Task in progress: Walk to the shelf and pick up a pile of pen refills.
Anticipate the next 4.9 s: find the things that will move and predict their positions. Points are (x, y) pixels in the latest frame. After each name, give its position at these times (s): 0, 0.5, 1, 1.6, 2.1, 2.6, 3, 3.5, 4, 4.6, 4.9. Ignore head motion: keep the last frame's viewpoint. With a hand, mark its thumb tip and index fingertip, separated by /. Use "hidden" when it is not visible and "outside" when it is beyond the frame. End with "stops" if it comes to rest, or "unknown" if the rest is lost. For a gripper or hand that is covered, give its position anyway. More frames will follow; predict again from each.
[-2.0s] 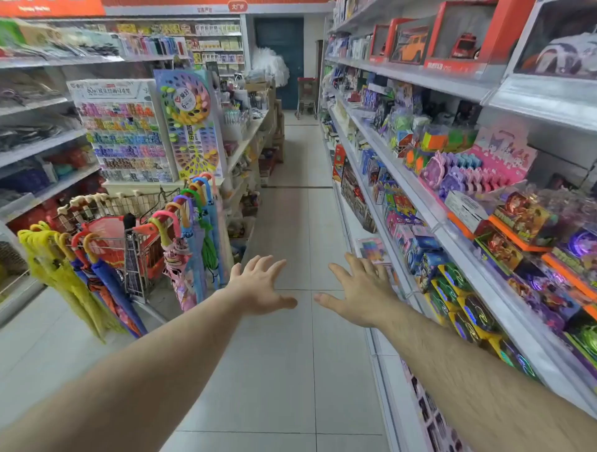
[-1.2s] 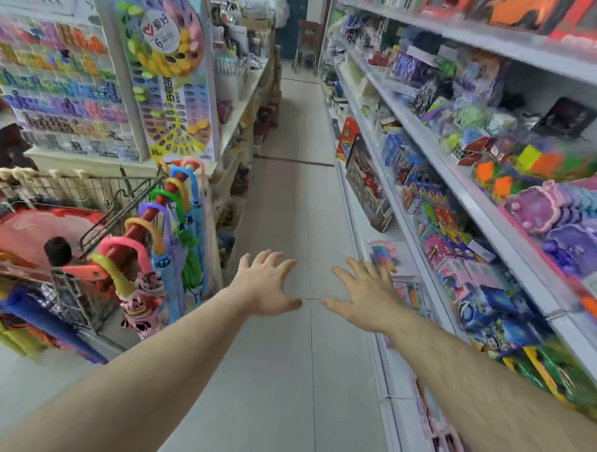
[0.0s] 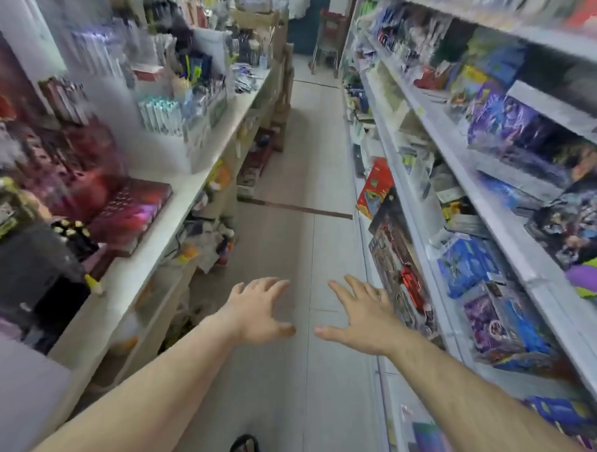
pile of pen refill packs: (244, 79) (244, 79) (244, 79) (244, 79) (244, 79) (244, 79) (233, 72) (231, 75) stops
left hand: (295, 325)/(290, 274) (310, 195)/(304, 170) (302, 137)/(293, 123) (283, 96)/(276, 90) (276, 73)/(263, 73) (250, 71)/(238, 67) (238, 71)/(226, 69) (226, 73)/(203, 72) (221, 78)/(206, 78) (219, 80)/(202, 78) (218, 79)/(201, 77)
right hand: (315, 325)/(331, 276) (327, 190)/(334, 173) (315, 132)/(314, 124) (292, 97)/(289, 96) (280, 76)/(272, 75) (255, 72)/(245, 70) (244, 72)/(234, 70) (254, 80)/(238, 80) (236, 71)/(223, 66) (238, 76)/(224, 74) (246, 87)/(237, 92)

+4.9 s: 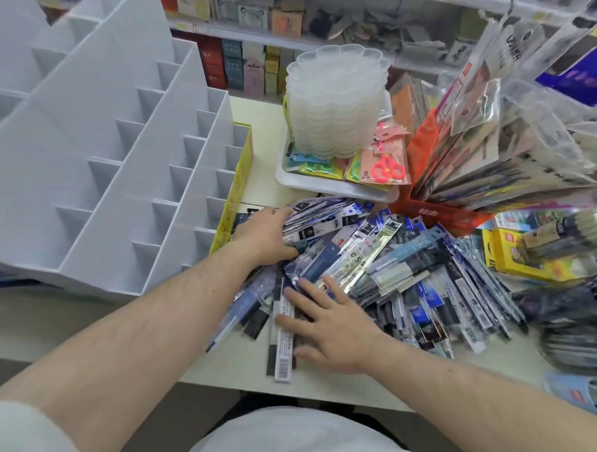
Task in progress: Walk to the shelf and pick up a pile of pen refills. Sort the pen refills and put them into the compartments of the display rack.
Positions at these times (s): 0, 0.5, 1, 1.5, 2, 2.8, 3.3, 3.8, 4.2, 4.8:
pile of pen refill packs: (364, 278) (363, 284) (371, 279) (377, 280) (370, 273) (397, 280) (386, 270) (407, 277) (401, 275) (401, 275)
bunch of assorted pen refill packs: (308, 224) (306, 224) (302, 213) (269, 194) (224, 155) (207, 130) (190, 117) (233, 135) (251, 150) (270, 167)
left hand: (299, 251)/(291, 207) (302, 253)/(288, 206) (290, 232)/(293, 202) (269, 231)/(263, 201) (236, 199)/(215, 172) (220, 177)/(198, 142) (213, 168)/(182, 130) (248, 182)/(230, 150) (277, 189)/(259, 165) (306, 193)/(295, 175)
right hand: (295, 347)/(285, 317) (367, 269)/(367, 236) (360, 279)/(363, 262) (297, 302)/(296, 295) (283, 285)/(270, 238) (304, 300)/(293, 253) (227, 282)/(222, 249) (312, 281)/(322, 268) (253, 256)/(267, 202) (314, 272)/(316, 268)

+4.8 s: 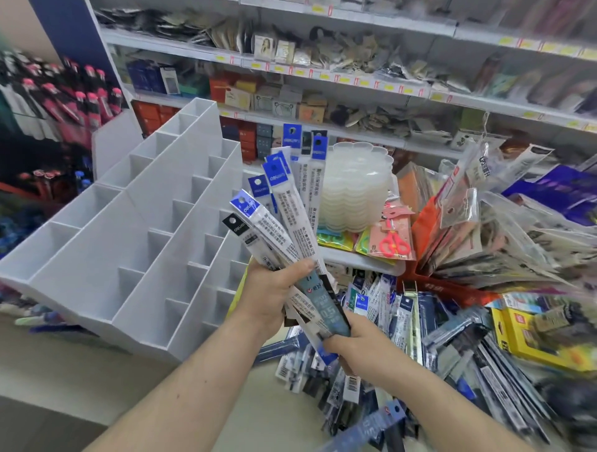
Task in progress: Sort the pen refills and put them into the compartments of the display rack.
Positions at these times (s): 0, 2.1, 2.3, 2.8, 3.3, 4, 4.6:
bunch of assorted pen refill packs: (289, 242) (285, 273) (292, 283) (269, 272) (275, 269) (248, 297) (233, 285)
small bunch of blue refill packs: hidden hidden hidden hidden hidden (283, 285) (297, 271)
white 0.5 refill pack: hidden hidden hidden hidden hidden (249, 274) (238, 267)
left hand: (318, 267)/(309, 250) (296, 298)/(289, 263) (306, 296)/(299, 278) (284, 273)/(293, 267) (300, 281)/(302, 264) (268, 308)/(274, 274) (260, 294)/(252, 271)
right hand: (322, 340)/(324, 337) (267, 297)/(279, 271) (262, 308)/(273, 284) (301, 291)/(301, 276) (263, 325)/(258, 292) (262, 279)/(252, 273) (287, 250)/(273, 252)

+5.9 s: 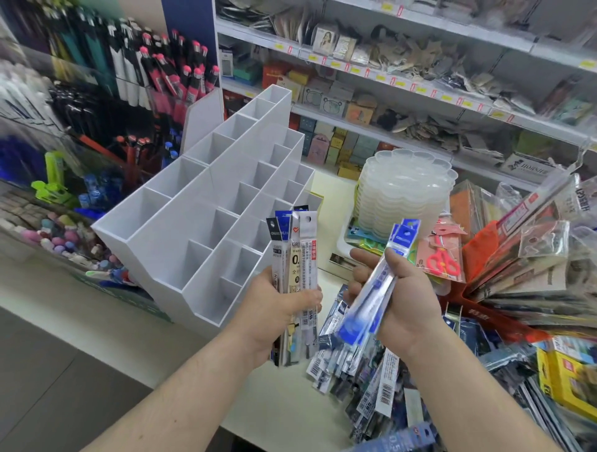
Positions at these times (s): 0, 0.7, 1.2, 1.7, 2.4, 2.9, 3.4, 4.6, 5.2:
bunch of assorted pen refill packs: (295, 284) (287, 288) (281, 281) (275, 246) (191, 80) (203, 106) (210, 114) (211, 116) (273, 131)
small bunch of blue refill packs: (380, 282) (345, 284) (335, 275) (339, 226) (354, 23) (276, 32) (276, 47) (274, 46) outside
white 0.5 refill pack: (309, 280) (305, 278) (304, 268) (303, 235) (208, 65) (219, 93) (228, 103) (228, 106) (302, 122)
left hand: (322, 296)/(310, 275) (320, 312)/(315, 279) (308, 300)/(297, 267) (308, 260)/(294, 229) (228, 89)/(215, 63) (235, 109)/(223, 81) (241, 118)/(235, 94) (241, 119)/(233, 90) (296, 157)/(320, 126)
right hand: (380, 248)/(345, 256) (334, 253)/(325, 250) (316, 242)/(305, 238) (314, 209)/(304, 210) (342, 43)/(354, 46) (284, 68)/(285, 65) (269, 82)/(273, 76) (268, 78)/(284, 69) (276, 93)/(286, 123)

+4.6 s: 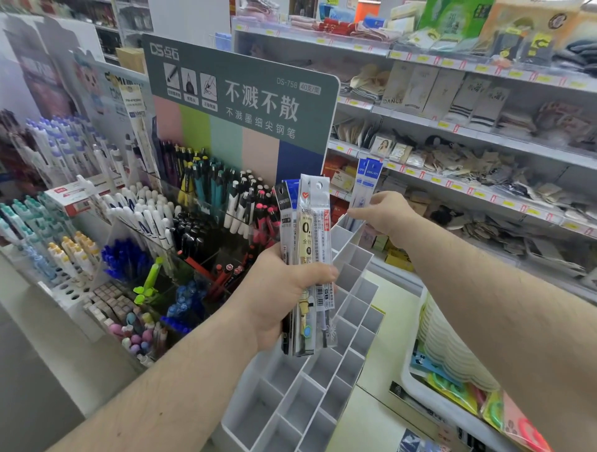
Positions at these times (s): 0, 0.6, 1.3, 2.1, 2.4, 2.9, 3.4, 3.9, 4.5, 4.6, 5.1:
bunch of assorted pen refill packs: (306, 264) (374, 303) (372, 305) (354, 277) (356, 289) (342, 280) (336, 275) (320, 265) (305, 264) stops
white 0.5 refill pack: (323, 256) (419, 310) (470, 319) (457, 287) (452, 295) (440, 305) (397, 285) (371, 272) (407, 226) (392, 224) (370, 242)
black refill pack: hidden hidden (411, 304) (411, 290) (395, 288) (376, 281) (369, 274) (354, 261) (333, 256) stops
single blue refill pack: hidden hidden hidden (394, 284) (364, 316) (352, 292) (349, 282) (335, 275) (317, 272) stops
left hand: (335, 270)/(329, 241) (400, 340)/(423, 306) (390, 331)/(398, 297) (379, 289)/(370, 267) (385, 306)/(402, 277) (367, 307)/(370, 271) (367, 305)/(365, 259) (358, 294)/(352, 250) (326, 283)/(325, 252) stops
right hand: (347, 208)/(360, 197) (383, 274)/(382, 288) (397, 286)/(403, 300) (394, 269)/(397, 287) (393, 259)/(391, 277) (423, 232)/(378, 261) (381, 274)/(380, 251) (364, 274)/(367, 273) (399, 235)/(400, 232) (386, 232)/(387, 230) (373, 230)/(376, 234)

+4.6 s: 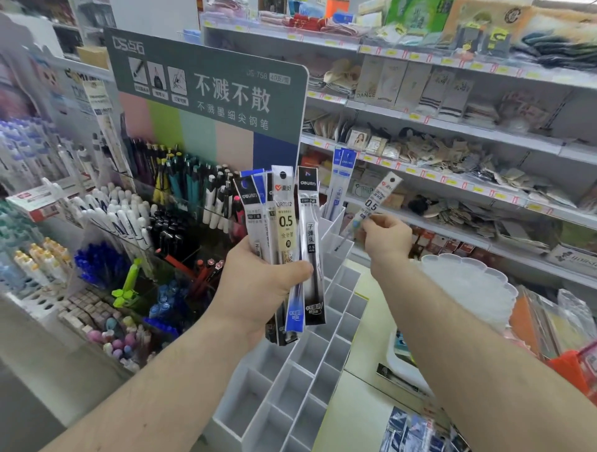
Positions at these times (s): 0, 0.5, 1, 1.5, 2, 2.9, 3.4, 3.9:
bunch of assorted pen refill packs: (284, 252) (282, 252) (282, 256) (283, 255) (281, 255) (204, 247) (224, 251) (279, 266)
white 0.5 refill pack: (368, 211) (347, 228) (353, 225) stops
black refill pack: (312, 245) (311, 246) (391, 219) (359, 248) (380, 231) (303, 224) (287, 239) hidden
single blue refill pack: (297, 259) (297, 259) (304, 256) (307, 255) (303, 255) (233, 247) (252, 249) (316, 264)
left hand: (306, 270)/(302, 240) (305, 272)/(304, 243) (314, 275)/(304, 242) (313, 273)/(304, 242) (308, 274)/(301, 244) (243, 263)/(234, 231) (260, 268)/(251, 231) (318, 269)/(313, 244)
right hand: (364, 220)/(364, 218) (350, 217)/(353, 221) (384, 224)/(388, 228) (356, 257)/(357, 258) (380, 237)/(380, 241) (308, 231)/(302, 238) (285, 258)/(289, 248) (312, 240)/(318, 256)

